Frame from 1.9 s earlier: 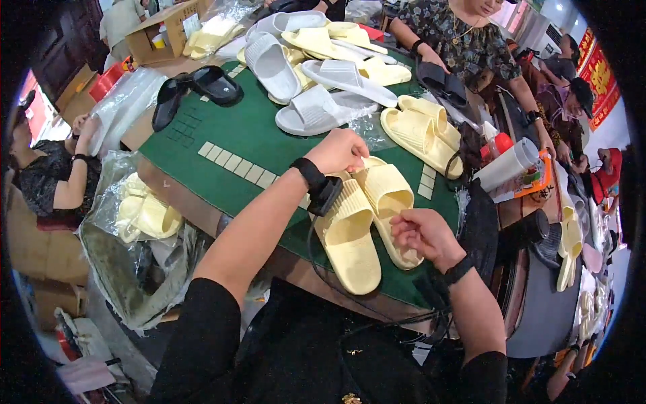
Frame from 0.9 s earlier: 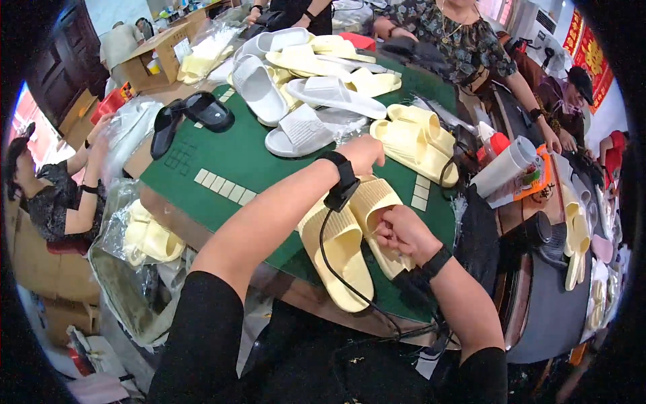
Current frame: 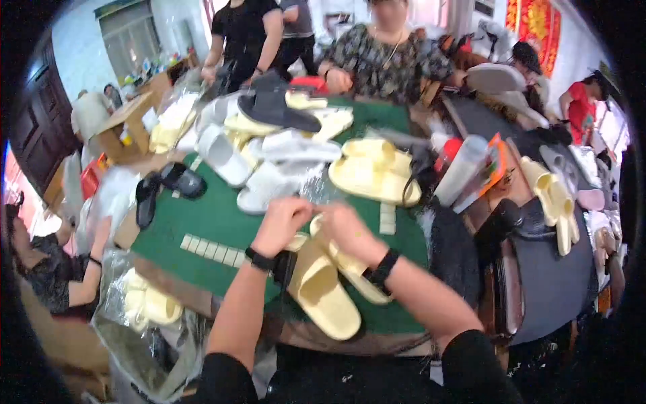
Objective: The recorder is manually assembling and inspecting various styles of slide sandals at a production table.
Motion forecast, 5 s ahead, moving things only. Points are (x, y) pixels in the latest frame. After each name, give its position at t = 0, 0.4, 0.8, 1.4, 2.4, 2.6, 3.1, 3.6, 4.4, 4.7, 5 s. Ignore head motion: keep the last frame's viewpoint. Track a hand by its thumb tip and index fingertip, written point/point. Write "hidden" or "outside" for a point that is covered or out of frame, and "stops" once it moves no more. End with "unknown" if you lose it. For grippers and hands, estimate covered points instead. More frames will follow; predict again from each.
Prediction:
left hand: (309, 214)/(310, 212) (314, 225)/(313, 217) (312, 224)/(312, 222) (315, 224)/(317, 223) (319, 224)/(318, 225) (318, 223)/(317, 224) (325, 228)/(324, 228) (325, 230)/(325, 231) (321, 222)/(321, 223) stops
right hand: (324, 220)/(321, 213) (322, 222)/(323, 222) (330, 226)/(332, 224) (334, 228)/(336, 228) (334, 228)/(336, 228) (334, 228)/(336, 228) (331, 232)/(333, 230) (331, 232)/(334, 230) (339, 228)/(336, 222) (340, 231)/(335, 225) (339, 233)/(338, 227)

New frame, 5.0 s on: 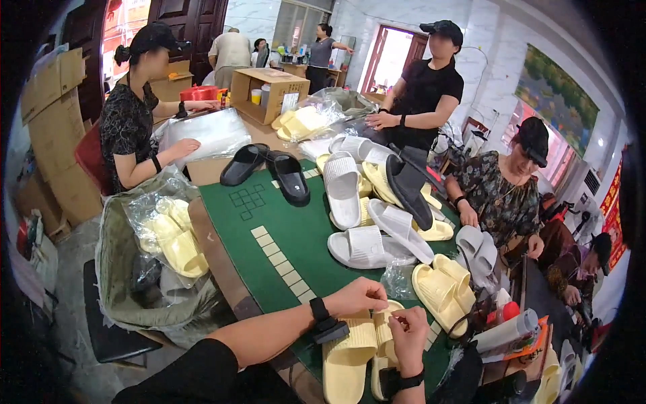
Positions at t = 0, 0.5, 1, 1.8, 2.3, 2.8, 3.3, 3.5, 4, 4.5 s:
left hand: (386, 307)/(384, 306) (386, 309)/(383, 308) (385, 312)/(380, 311) (387, 308)/(385, 307) (373, 309)/(373, 306) (369, 309)/(369, 305) (370, 308)/(370, 305) (369, 305)/(369, 302) (369, 301)/(369, 299) (373, 311)/(372, 308)

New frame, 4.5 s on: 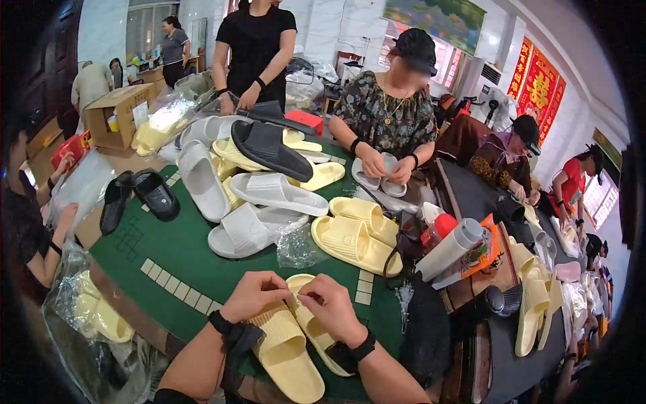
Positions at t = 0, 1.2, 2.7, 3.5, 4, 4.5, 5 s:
left hand: (288, 293)/(286, 290) (289, 285)/(288, 282) (272, 279)/(272, 279) (287, 280)/(286, 277) (270, 275)/(270, 276) (280, 283)/(280, 279) (283, 287)/(282, 281)

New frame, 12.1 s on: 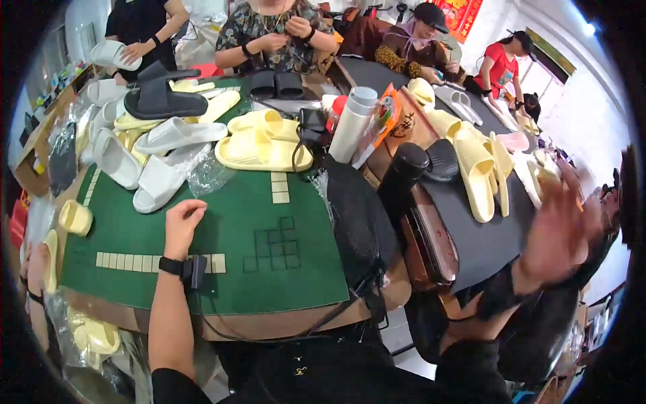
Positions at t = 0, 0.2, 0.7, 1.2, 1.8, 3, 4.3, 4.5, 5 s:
pair of pale yellow slide sandals: (483, 174) (483, 174) (489, 154) (531, 126) (206, 242) (244, 247) (249, 243) stops
thin clear plastic tie: hidden hidden hidden hidden hidden (294, 254) hidden hidden (372, 210)
left hand: (202, 210)/(204, 205) (211, 207)/(213, 202) (210, 210)/(212, 206) (208, 208)/(210, 203) (178, 192)/(179, 185) (239, 225)/(242, 209) (188, 192)/(194, 189) (190, 193)/(196, 191) (178, 199)/(174, 188)
right hand: (587, 234)/(587, 224) (526, 167)/(525, 165) (495, 142)/(489, 140) (562, 134)/(554, 126) (238, 204)/(238, 211) (323, 263)/(326, 263) (369, 270)/(360, 263) (362, 289)/(353, 281) (380, 251)/(379, 246)

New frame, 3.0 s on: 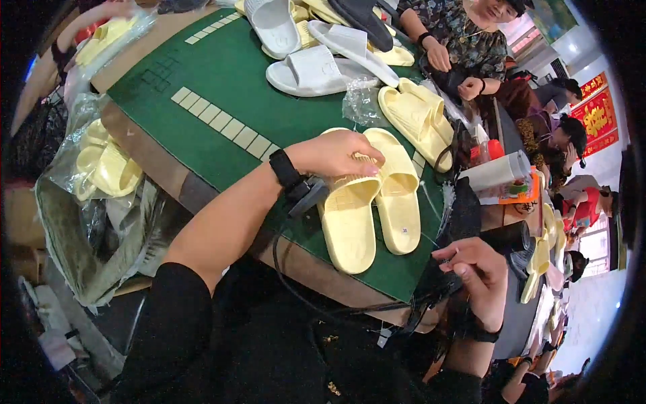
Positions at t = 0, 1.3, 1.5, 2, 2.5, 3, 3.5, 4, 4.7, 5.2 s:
thin clear plastic tie: (432, 242) hidden hidden (484, 247) (429, 255) (488, 237) (455, 250) (442, 263) (454, 246) (409, 257)
left hand: (374, 174)/(378, 161) (334, 105)/(337, 107) (336, 108)/(340, 111) (315, 103)/(316, 90) (326, 108)/(330, 99) (330, 107)/(333, 102) (330, 107)/(334, 101) (334, 115)/(337, 110) (336, 119)/(340, 112) (338, 118)/(342, 113)
right hand: (455, 267)/(453, 267) (442, 287)/(444, 278) (422, 298)/(424, 287) (467, 280)/(470, 276) (426, 289)/(428, 285) (471, 271)/(472, 268) (446, 284)/(446, 280) (432, 300)/(433, 296) (443, 281)/(444, 278) (397, 282)/(401, 278)

